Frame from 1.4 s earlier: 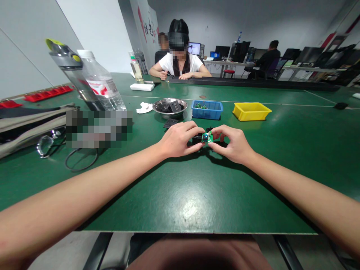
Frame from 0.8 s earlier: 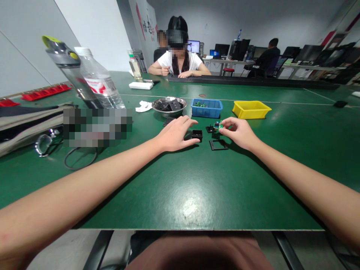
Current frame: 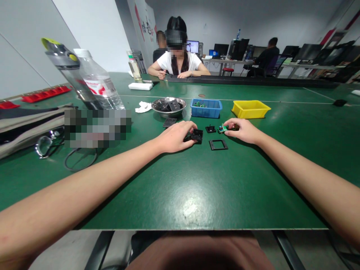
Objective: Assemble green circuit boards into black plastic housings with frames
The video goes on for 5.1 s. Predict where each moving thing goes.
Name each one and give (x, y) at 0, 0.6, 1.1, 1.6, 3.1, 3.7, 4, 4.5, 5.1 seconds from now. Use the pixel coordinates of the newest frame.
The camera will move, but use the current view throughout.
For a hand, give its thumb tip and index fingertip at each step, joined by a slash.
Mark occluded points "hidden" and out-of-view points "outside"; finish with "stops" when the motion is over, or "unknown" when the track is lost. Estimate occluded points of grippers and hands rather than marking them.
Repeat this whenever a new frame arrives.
black rectangular plastic frame: (218, 145) (218, 145) (218, 145) (218, 145) (218, 145) (216, 144) (215, 141) (212, 141) (212, 143)
left hand: (194, 141)/(196, 133) (195, 141)/(196, 133) (195, 141)/(196, 133) (195, 141)/(196, 133) (195, 142)/(196, 133) (196, 141)/(196, 133) (198, 143)/(194, 135) (201, 148)/(193, 136) (201, 150)/(196, 140)
right hand: (224, 134)/(223, 128) (220, 131)/(216, 128) (225, 128)/(224, 130) (225, 128)/(224, 131) (223, 130)/(224, 133) (216, 149)/(208, 142) (215, 145)/(208, 136) (211, 142)/(208, 139) (210, 141)/(212, 144)

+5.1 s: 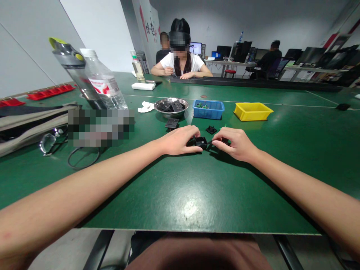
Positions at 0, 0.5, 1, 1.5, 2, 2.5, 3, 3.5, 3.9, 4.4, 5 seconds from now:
black rectangular plastic frame: (214, 144) (213, 141) (212, 140) (212, 140) (212, 141) (212, 141) (213, 142) (218, 142) (218, 142) (219, 144) (223, 143)
right hand: (212, 142)/(214, 145) (212, 146)/(214, 148) (213, 147)/(214, 149) (214, 148)/(216, 150) (214, 149)/(216, 152) (212, 149)/(218, 156) (214, 149)/(223, 154) (217, 146)/(228, 149) (216, 146)/(226, 148) (218, 149)/(220, 145) (226, 145)/(218, 141)

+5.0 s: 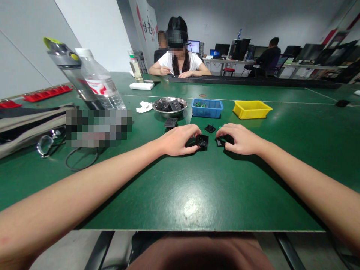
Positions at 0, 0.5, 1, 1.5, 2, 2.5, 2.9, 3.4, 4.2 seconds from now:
black plastic housing: (202, 143) (203, 142) (203, 142) (203, 143) (203, 142) (199, 133) (197, 135) stops
left hand: (198, 147)/(199, 139) (198, 147)/(199, 139) (198, 147)/(200, 139) (198, 147)/(199, 139) (198, 147)/(199, 139) (197, 140)/(196, 130) (198, 142)/(197, 132) stops
right hand: (225, 144)/(217, 140) (231, 131)/(225, 121) (227, 132)/(222, 128) stops

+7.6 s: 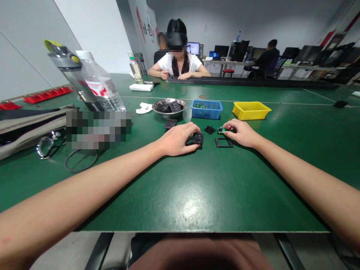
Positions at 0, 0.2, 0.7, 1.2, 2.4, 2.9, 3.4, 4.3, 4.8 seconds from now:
left hand: (197, 145)/(198, 136) (197, 145)/(198, 136) (197, 145)/(198, 136) (197, 145)/(198, 136) (197, 145)/(198, 136) (193, 143)/(198, 133) (195, 143)/(199, 132) (193, 140)/(197, 133) (195, 141)/(203, 129)

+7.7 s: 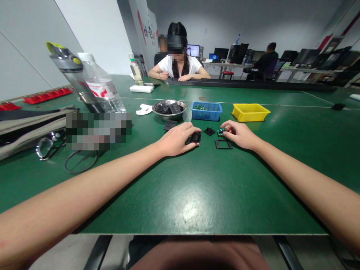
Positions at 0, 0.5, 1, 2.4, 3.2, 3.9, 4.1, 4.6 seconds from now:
black rectangular plastic frame: (223, 144) (223, 144) (223, 144) (223, 144) (219, 146) (212, 145) stops
left hand: (198, 144)/(200, 133) (199, 146)/(197, 138) (198, 147)/(196, 141) (197, 145)/(196, 135) (198, 144)/(190, 140) (193, 142)/(193, 137) (195, 142)/(193, 136) (195, 143)/(196, 135)
right hand: (223, 134)/(220, 131) (223, 134)/(220, 131) (223, 134)/(220, 133) (223, 134)/(220, 132) (212, 138)/(208, 133) (209, 147)/(207, 147) stops

